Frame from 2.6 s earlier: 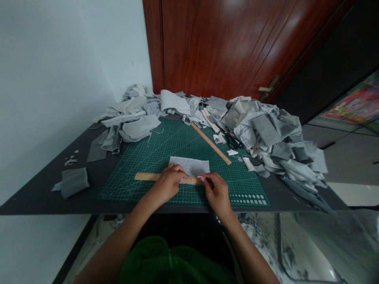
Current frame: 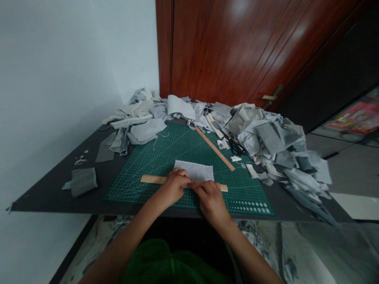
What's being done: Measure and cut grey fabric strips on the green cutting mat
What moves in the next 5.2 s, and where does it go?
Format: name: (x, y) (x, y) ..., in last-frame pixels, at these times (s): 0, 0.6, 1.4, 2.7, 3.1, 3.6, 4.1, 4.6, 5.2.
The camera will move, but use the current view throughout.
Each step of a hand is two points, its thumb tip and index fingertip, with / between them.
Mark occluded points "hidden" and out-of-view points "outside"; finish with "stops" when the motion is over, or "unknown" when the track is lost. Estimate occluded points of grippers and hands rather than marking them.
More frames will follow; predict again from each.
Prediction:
pink tailor's chalk: hidden hidden (209, 189) (189, 179) (188, 187) hidden hidden hidden hidden
left hand: (182, 183)/(193, 187) (183, 183)/(194, 186) (183, 182)/(193, 185) (188, 178)/(189, 184) (181, 188)/(189, 189) (180, 193)/(192, 189) stops
right hand: (201, 193)/(192, 190) (201, 194)/(198, 195) (216, 191)/(208, 192) (187, 229)/(190, 186) (192, 230)/(193, 189) stops

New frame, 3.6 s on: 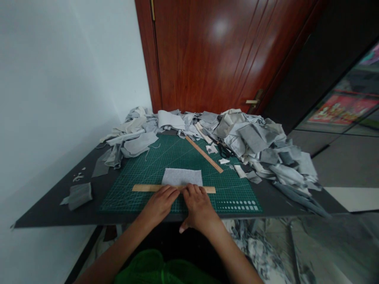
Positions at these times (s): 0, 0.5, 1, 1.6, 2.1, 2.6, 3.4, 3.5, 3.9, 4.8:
pink tailor's chalk: hidden hidden hidden hidden hidden hidden (168, 193) (169, 192) (172, 191) (180, 187)
left hand: (170, 200)/(182, 194) (172, 198)/(184, 194) (172, 197)/(183, 194) (171, 199)/(179, 195) (162, 199)/(168, 197) (152, 199)/(162, 197) (161, 197)/(169, 198) (163, 197)/(171, 198) (177, 196)/(183, 196) (182, 187)/(183, 188)
right hand: (181, 234)/(182, 193) (180, 233)/(181, 194) (182, 234)/(181, 194) (181, 235)/(182, 194) (182, 235)/(182, 195) (183, 236)/(182, 195) (182, 235)/(183, 194) (182, 235)/(183, 194) (182, 235)/(182, 195) (178, 214)/(181, 191)

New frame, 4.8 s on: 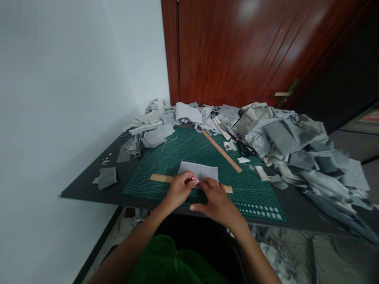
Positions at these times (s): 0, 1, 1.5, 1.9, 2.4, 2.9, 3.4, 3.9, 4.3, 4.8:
wooden ruler: (221, 151) (221, 151) (221, 151) (221, 151) (221, 151) (221, 151) (221, 151) (220, 149) (220, 151) (196, 158)
pink tailor's chalk: (195, 180) (193, 179) (193, 180) (193, 179) (210, 174) (230, 167) (254, 158) hidden hidden hidden
left hand: (197, 180)/(198, 181) (192, 175)/(197, 178) (193, 176)/(198, 179) (192, 175)/(198, 179) (193, 176)/(198, 179) (193, 177)/(199, 178) (198, 184)/(203, 189) (202, 190)/(205, 189) (202, 193)/(204, 190) (203, 192)/(203, 193)
right hand: (192, 206)/(196, 184) (203, 192)/(192, 185) (204, 192)/(193, 186) (200, 191)/(191, 185) (204, 191)/(199, 193) (227, 196)/(218, 196) (253, 159)/(254, 161) (235, 168)/(235, 168) (237, 168)/(238, 170) (230, 166)/(231, 176)

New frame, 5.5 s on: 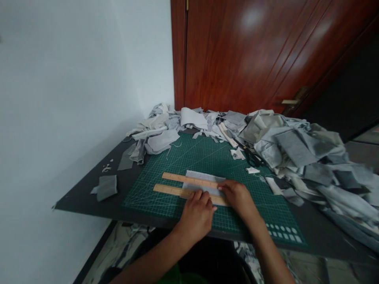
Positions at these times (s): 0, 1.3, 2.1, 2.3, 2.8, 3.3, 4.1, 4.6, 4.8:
wooden ruler: (197, 182) (203, 178) (202, 177) (202, 176) (201, 177) (202, 177) (202, 176) (205, 176) (205, 176)
left hand: (214, 207)/(212, 206) (204, 194)/(210, 181) (203, 194)/(209, 182) (203, 194)/(209, 182) (204, 195)/(209, 180) stops
right hand: (222, 187)/(218, 190) (230, 183)/(228, 181) (230, 185)/(229, 185) (230, 184)/(228, 184) (230, 184)/(228, 184) (230, 184)/(228, 185) (230, 184)/(228, 184) (237, 185)/(236, 180) (239, 186)/(239, 181)

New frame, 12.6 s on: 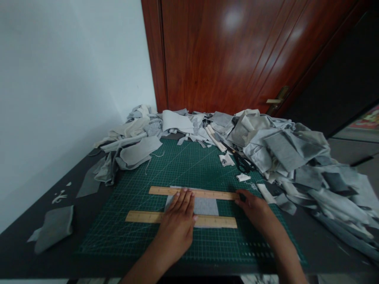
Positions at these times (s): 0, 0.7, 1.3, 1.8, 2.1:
right hand: (239, 199)/(235, 192) (238, 199)/(235, 193) (221, 215)/(215, 217) (225, 215)/(219, 218) (216, 221)/(210, 223)

